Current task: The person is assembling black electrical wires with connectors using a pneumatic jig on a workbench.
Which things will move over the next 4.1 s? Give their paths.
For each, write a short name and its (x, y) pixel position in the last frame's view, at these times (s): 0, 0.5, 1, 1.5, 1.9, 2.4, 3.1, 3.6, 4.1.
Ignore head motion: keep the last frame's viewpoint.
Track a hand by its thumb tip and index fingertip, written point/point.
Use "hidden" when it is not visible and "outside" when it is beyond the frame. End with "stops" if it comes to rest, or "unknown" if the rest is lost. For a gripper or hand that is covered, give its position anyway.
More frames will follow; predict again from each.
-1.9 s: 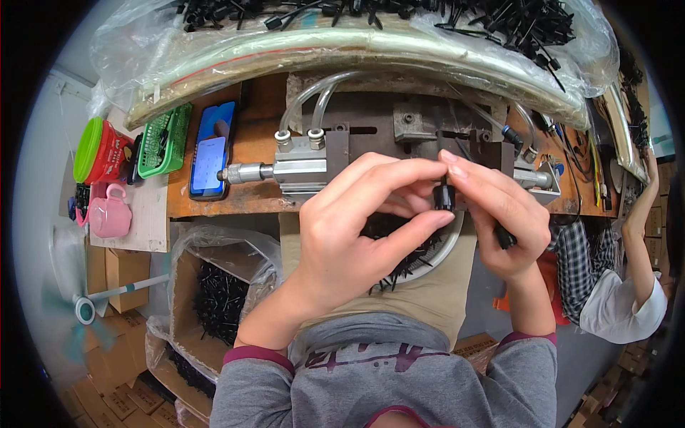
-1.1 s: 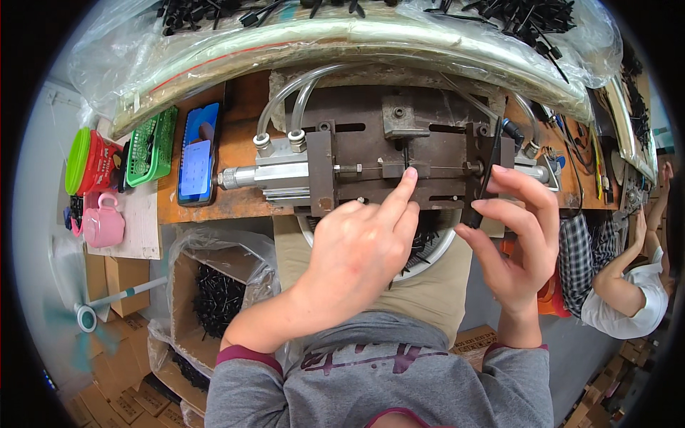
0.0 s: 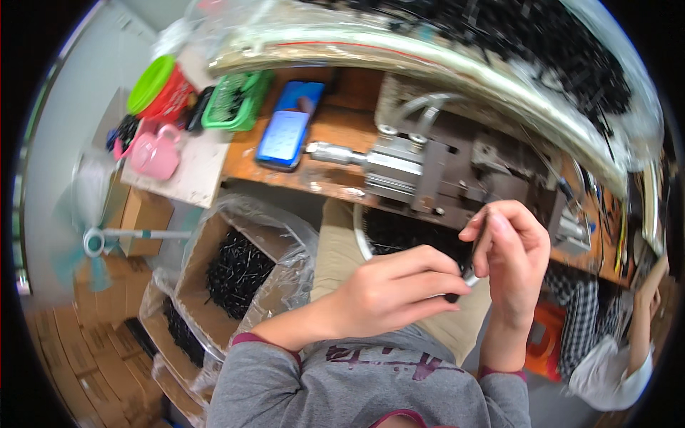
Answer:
black wire with connector: hidden hidden (509, 231) (485, 247) (474, 248) (470, 253) (476, 257) (476, 257) (476, 189)
left hand: (449, 308)/(462, 289) (394, 308)/(402, 293) (208, 95)/(203, 92) (236, 103)/(232, 99) (170, 115)/(188, 101) (440, 305)/(460, 282) (437, 306)/(451, 282) (437, 304)/(452, 281) (457, 258)/(467, 239)
right hand: (494, 213)/(475, 210) (638, 147)/(622, 132) (513, 231)/(495, 210) (479, 252)/(475, 230) (472, 249)/(479, 221) (502, 216)/(481, 223) (502, 229)/(484, 226) (499, 230)/(482, 229) (561, 90)/(561, 71)

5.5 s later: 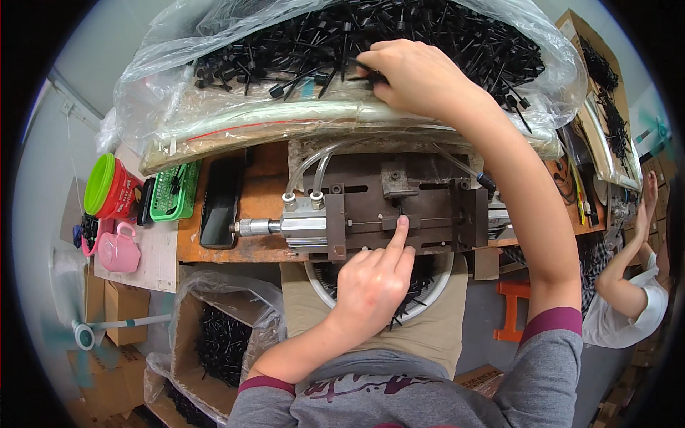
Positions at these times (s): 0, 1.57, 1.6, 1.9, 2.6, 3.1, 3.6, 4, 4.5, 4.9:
black wire with connector: hidden (443, 249) (443, 249) (435, 265) (400, 213) (398, 240) hidden hidden hidden hidden
black wire with connector: hidden (457, 266) (457, 267) (455, 274) (457, 260) (419, 250) (400, 217) hidden hidden hidden
black wire with connector: hidden (480, 250) (480, 251) (475, 259) (486, 251) (476, 253) (470, 262) (397, 215) stops
small bunch of black wires: hidden hidden hidden hidden hidden hidden hidden hidden (429, 78) (470, 66)
left hand: (404, 270)/(403, 254) (398, 276)/(403, 258) (398, 277)/(403, 259) (399, 280)/(406, 253) (399, 273)/(400, 254) (411, 299)/(416, 276) (412, 281)/(419, 253) (392, 279)/(400, 258) (399, 270)/(400, 256) (407, 278)/(406, 261)
right hand: (381, 79)/(364, 67) (495, 217)/(478, 245) (495, 219)/(477, 246) (487, 222)/(474, 251) (498, 225)/(481, 248) (481, 233)/(466, 218) (482, 233)/(468, 255) (443, 74)/(444, 57) (437, 76)/(425, 62) (457, 55)/(455, 53)

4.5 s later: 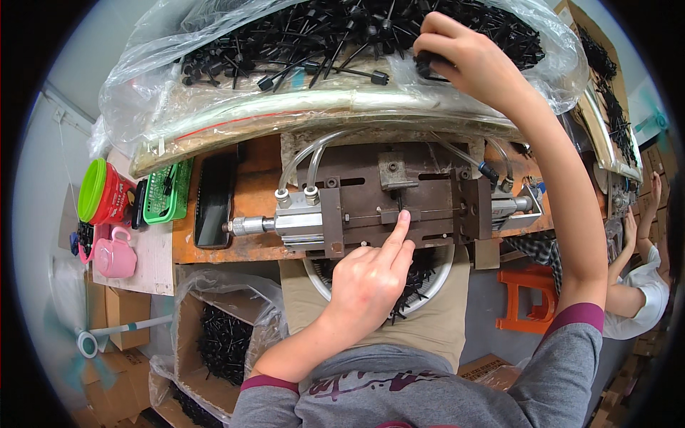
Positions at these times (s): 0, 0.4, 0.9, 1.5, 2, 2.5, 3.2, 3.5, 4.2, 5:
small bunch of black wires: (428, 64) (470, 52) (499, 27) (471, 29) hidden hidden hidden hidden hidden hidden
black wire with connector: hidden hidden hidden hidden (384, 165) (428, 234) (394, 227) hidden hidden hidden
black wire with connector: hidden hidden hidden hidden (364, 141) (370, 229) (371, 224) (397, 210) (404, 200) hidden
bunch of black wires with connectors: hidden hidden hidden hidden hidden hidden hidden hidden (489, 58) (478, 197)
left hand: (402, 264)/(403, 250) (410, 272)/(409, 255) (421, 87)/(419, 45) (402, 32)/(393, 37) (376, 142)/(395, 138) (370, 245)/(380, 220) (384, 290)/(378, 259) (403, 276)/(402, 259) (404, 266)/(404, 251) (398, 288)/(405, 254)
right hand: (436, 62)/(424, 48) (457, 41)/(455, 39) (470, 23)/(469, 21) (495, 18)/(487, 21) (481, 94)/(480, 53) (428, 269)/(434, 250) (430, 178)/(430, 149) (437, 64)/(475, 67) (477, 39)/(486, 33) (497, 166)/(485, 156)

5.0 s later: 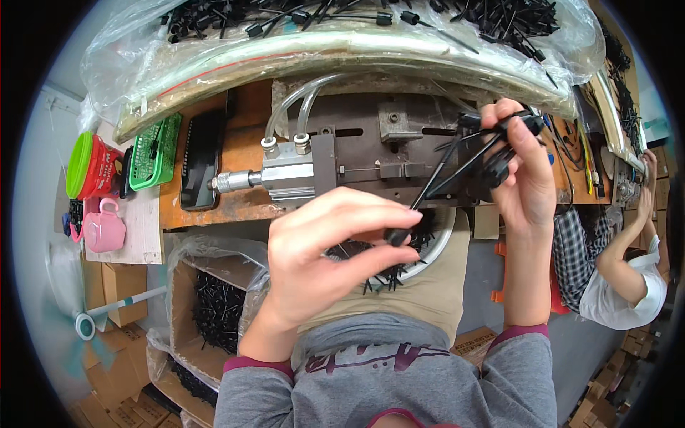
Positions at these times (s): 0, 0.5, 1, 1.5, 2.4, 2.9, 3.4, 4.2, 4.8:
bunch of black wires with connectors: (490, 153) (498, 200) (480, 234) (484, 234) (498, 214) (498, 233) (463, 244) (493, 231) (514, 210)
black wire with connector: (417, 201) (403, 159) hidden hidden hidden hidden hidden hidden hidden
black wire with connector: hidden hidden (429, 186) (388, 192) hidden hidden hidden hidden hidden
black wire with connector: hidden hidden hidden (434, 208) (402, 187) hidden hidden hidden hidden
black wire with connector: hidden hidden hidden hidden (460, 247) (402, 159) (401, 187) hidden hidden
black wire with connector: hidden hidden hidden hidden hidden hidden (437, 212) (403, 168) hidden
left hand: (398, 249)/(406, 209) (402, 226)/(407, 203) (440, 261)/(447, 211) (406, 254)/(410, 221) (426, 307)/(442, 274) (406, 225)/(406, 206) (427, 263)/(436, 229) (421, 248)/(427, 200) (410, 289)/(420, 259)
right hand: (512, 120)/(499, 109) (473, 202)/(499, 178) (448, 252)/(451, 223) (461, 235)/(463, 220) (488, 218)/(487, 207) (467, 225)/(483, 211) (443, 245)/(443, 221) (458, 234)/(471, 217) (527, 209)/(505, 192)

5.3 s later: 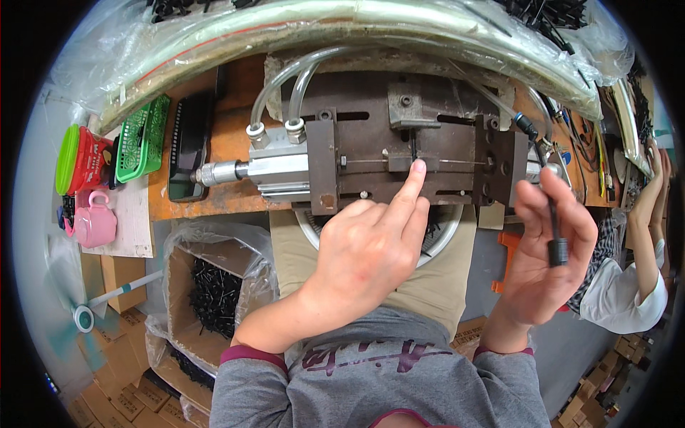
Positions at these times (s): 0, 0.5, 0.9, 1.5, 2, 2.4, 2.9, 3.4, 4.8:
bunch of black wires with connectors: (554, 227) (416, 172) (410, 149) hidden hidden hidden hidden hidden hidden
black wire with connector: hidden hidden (487, 1) (420, 209) (406, 163) (412, 148) hidden hidden hidden
bunch of black wires with connectors: hidden hidden hidden (524, 24) (494, 10) (527, 17) (575, 41) (455, 224) (350, 184)
left hand: (406, 228)/(413, 203) outside outside (414, 272)/(427, 238) (404, 243)/(408, 222) (409, 226)/(412, 207) (445, 241)/(441, 167) (438, 256)/(454, 205) (318, 219)/(317, 170)
right hand: (561, 269)/(562, 200) (423, 234)/(429, 219) (414, 231)/(423, 214) (527, 30)/(535, 15) (498, 20)/outside (540, 31)/(521, 9) (590, 63)/(565, 29) (481, 240)/(472, 197) (423, 217)/(434, 179)

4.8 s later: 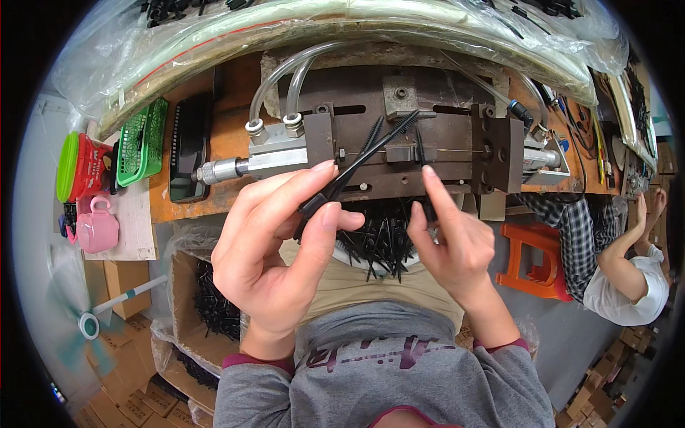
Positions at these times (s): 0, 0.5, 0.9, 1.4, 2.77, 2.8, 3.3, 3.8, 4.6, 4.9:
bunch of black wires with connectors: (348, 173) (368, 175) (435, 206) (387, 178) (412, 142) (411, 142) (409, 142) hidden hidden hidden
bunch of black wires with connectors: hidden hidden hidden hidden outside outside outside (543, 15) (530, 180) (500, 212)
left hand: (318, 209)/(315, 161) (339, 215)/(330, 173) (409, 232)/(409, 202) (377, 233)/(367, 188) (410, 218)/(410, 198) (412, 218)/(411, 198) (412, 221)/(412, 200) (448, 124)/(442, 15) (409, 216)/(411, 198) (427, 230)/(426, 202)
right hand: (422, 206)/(431, 168) (404, 201)/(411, 156) (411, 249)/(423, 227) (414, 242)/(429, 220) outside outside outside (542, 1)/outside (505, 184)/(537, 176) (474, 213)/(495, 200)

